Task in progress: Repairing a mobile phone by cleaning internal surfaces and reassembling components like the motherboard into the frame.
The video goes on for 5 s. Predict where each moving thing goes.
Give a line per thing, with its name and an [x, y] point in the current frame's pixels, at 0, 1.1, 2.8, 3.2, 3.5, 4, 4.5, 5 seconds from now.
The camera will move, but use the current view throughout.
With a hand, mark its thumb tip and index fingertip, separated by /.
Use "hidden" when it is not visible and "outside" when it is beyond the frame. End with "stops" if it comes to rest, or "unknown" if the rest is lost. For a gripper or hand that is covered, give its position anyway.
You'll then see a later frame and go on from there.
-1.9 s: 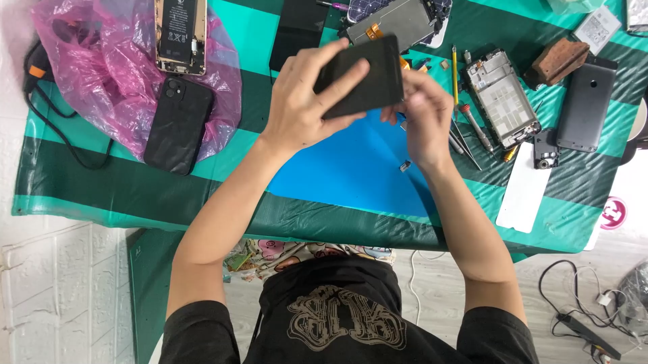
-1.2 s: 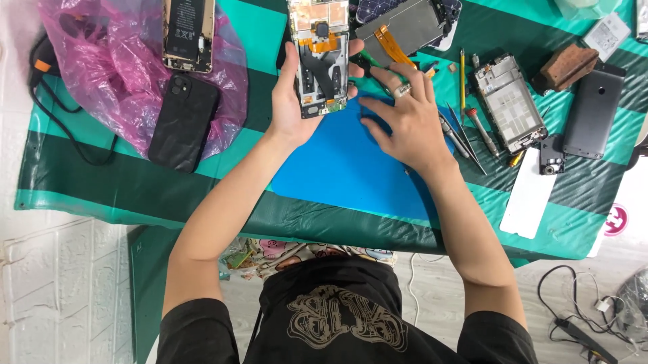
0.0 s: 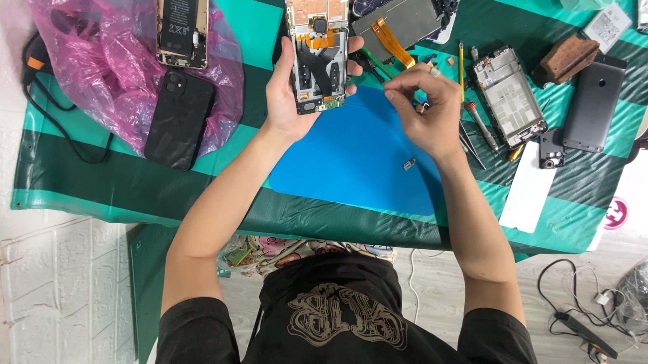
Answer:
opened phone frame with motherboard: [319, 51] [321, 56] [320, 54] [326, 56] [326, 55] [325, 49] [352, 75] [368, 86]
left hand: [286, 44]/[342, 28] [289, 43]/[344, 29] [288, 40]/[343, 27] [293, 45]/[349, 33] [295, 47]/[349, 35] [289, 42]/[351, 32] [366, 80]/[368, 94] [370, 91]/[373, 104]
right hand: [386, 90]/[387, 90] [374, 93]/[378, 94] [378, 105]/[372, 96] outside/[280, 332] outside/[235, 359] [401, 94]/[405, 118] [402, 80]/[410, 99] [383, 96]/[377, 95]

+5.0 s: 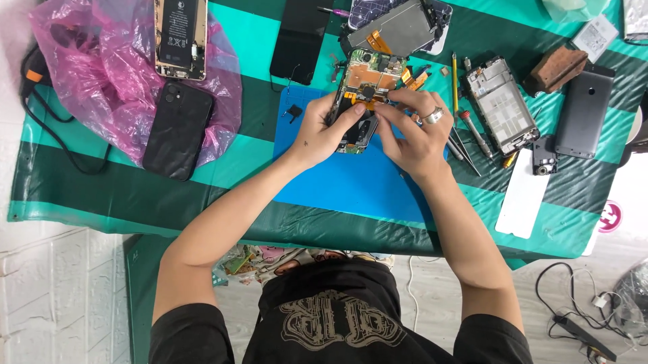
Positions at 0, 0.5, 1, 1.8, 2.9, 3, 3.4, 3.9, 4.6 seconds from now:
opened phone frame with motherboard: [364, 99] [363, 101] [364, 100] [369, 105] [366, 113] [367, 113] [367, 115] [334, 97] [292, 65]
left hand: [366, 104]/[369, 116] [369, 105]/[373, 113] [370, 108]/[372, 113] [370, 106]/[369, 115] [375, 111]/[371, 112] [375, 112]/[372, 112] [367, 105]/[369, 117] [325, 83]/[337, 80] [266, 47]/[276, 43]
right hand: [379, 109]/[374, 107] [382, 102]/[377, 104] [382, 103]/[378, 106] [376, 107]/[389, 98] [369, 108]/[383, 111] [363, 107]/[378, 110] [362, 111]/[375, 108] [408, 84]/[411, 80] [368, 106]/[372, 103]

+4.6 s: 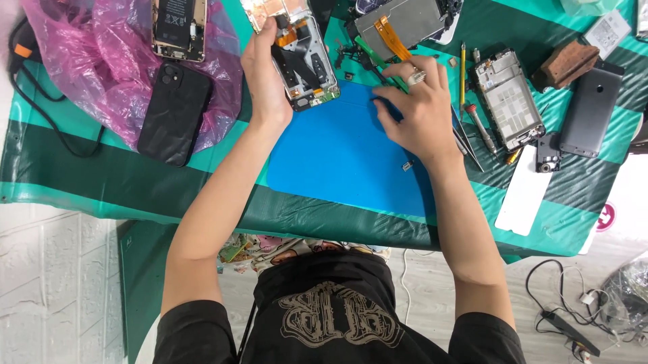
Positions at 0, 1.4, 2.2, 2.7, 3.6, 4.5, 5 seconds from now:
opened phone frame with motherboard: [296, 49] [361, 96] [323, 64] [365, 113] [361, 156] stops
left hand: [269, 28]/[279, 24] [365, 91]/[366, 94] [324, 55]/[327, 45] [370, 103]/[373, 85] [368, 142]/[359, 115] [366, 145]/[354, 109] [364, 147]/[352, 108]
right hand: [373, 94]/[377, 92] [391, 89]/[383, 93] [379, 98]/[372, 100] [426, 62]/[424, 54] [422, 64]/[420, 62] [410, 70]/[413, 70] [406, 73]/[410, 74]

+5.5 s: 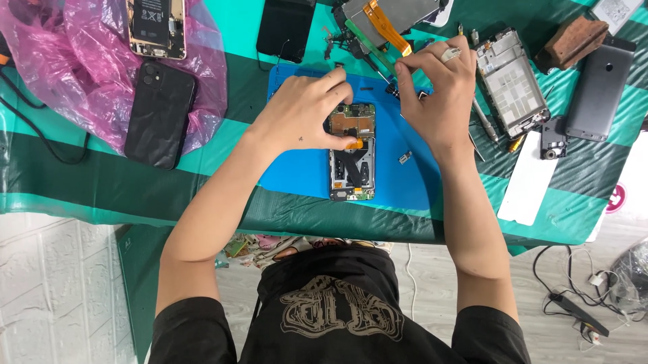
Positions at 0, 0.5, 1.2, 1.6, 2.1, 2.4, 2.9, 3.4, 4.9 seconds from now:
small black phone component: hidden hidden hidden hidden [292, 99] [300, 75] [313, 100] hidden [320, 101]
left hand: [359, 141]/[344, 100] [358, 141]/[343, 100] [342, 82]/[334, 85] [279, 76]/[275, 70] [289, 110]/[291, 95] [302, 79]/[307, 69] [309, 105]/[310, 97] [330, 73]/[350, 66] [329, 66]/[330, 62]
right hand: [394, 62]/[399, 63] [394, 61]/[398, 63] [403, 56]/[406, 61] [392, 68]/[394, 69] [390, 68]/[392, 69] [388, 70]/[390, 72] [385, 72]/[389, 70] [381, 74]/[386, 70] [376, 77]/[381, 76]

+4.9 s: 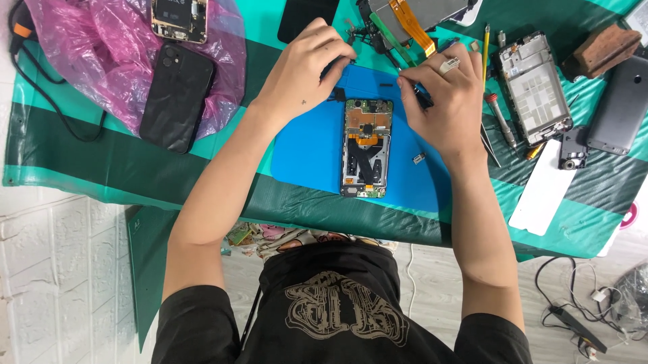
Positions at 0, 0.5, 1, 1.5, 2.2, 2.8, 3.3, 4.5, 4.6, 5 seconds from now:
left hand: [350, 59]/[352, 55] [349, 59]/[354, 50] [349, 59]/[352, 51] [350, 59]/[354, 51] [360, 169]/[370, 96] [335, 170]/[377, 91] [345, 156]/[370, 95] [348, 162]/[381, 92] [348, 161]/[379, 93] [355, 156]/[370, 96]
right hand: [397, 74]/[403, 73] [371, 126]/[371, 130] [369, 130]/[370, 133] [368, 129]/[371, 130] [415, 96]/[404, 89] [391, 112]/[396, 100] [396, 118]/[391, 100] [414, 100]/[402, 99] [418, 104]/[404, 102] [410, 84]/[406, 92]

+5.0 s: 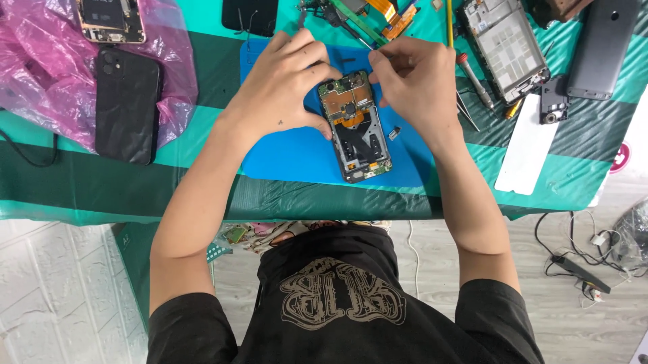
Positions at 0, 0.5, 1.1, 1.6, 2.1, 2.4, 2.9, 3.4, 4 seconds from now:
black phone screen panel: [250, 12] [250, 12] [250, 12] [250, 12] [250, 12] [250, 12] [250, 12] [250, 12] outside
grey display panel with orange flex cable: [370, 3] [370, 3] [370, 3] [370, 3] [370, 3] [370, 3] [370, 3] [370, 3] outside
left hand: [330, 139]/[334, 72] [332, 137]/[344, 68] [317, 44]/[315, 24] [312, 29]/[307, 22] [313, 30]/[308, 21] [293, 21]/[285, 4] [275, 0]/outside [263, 2]/outside outside
right hand: [373, 53]/[370, 62] [399, 40]/[400, 39] [441, 27]/[441, 29] [397, 70]/[411, 51] [432, 36]/[426, 35] [443, 19]/[438, 18] [418, 28]/[419, 24] [419, 23]/[419, 24] [400, 35]/[401, 32]

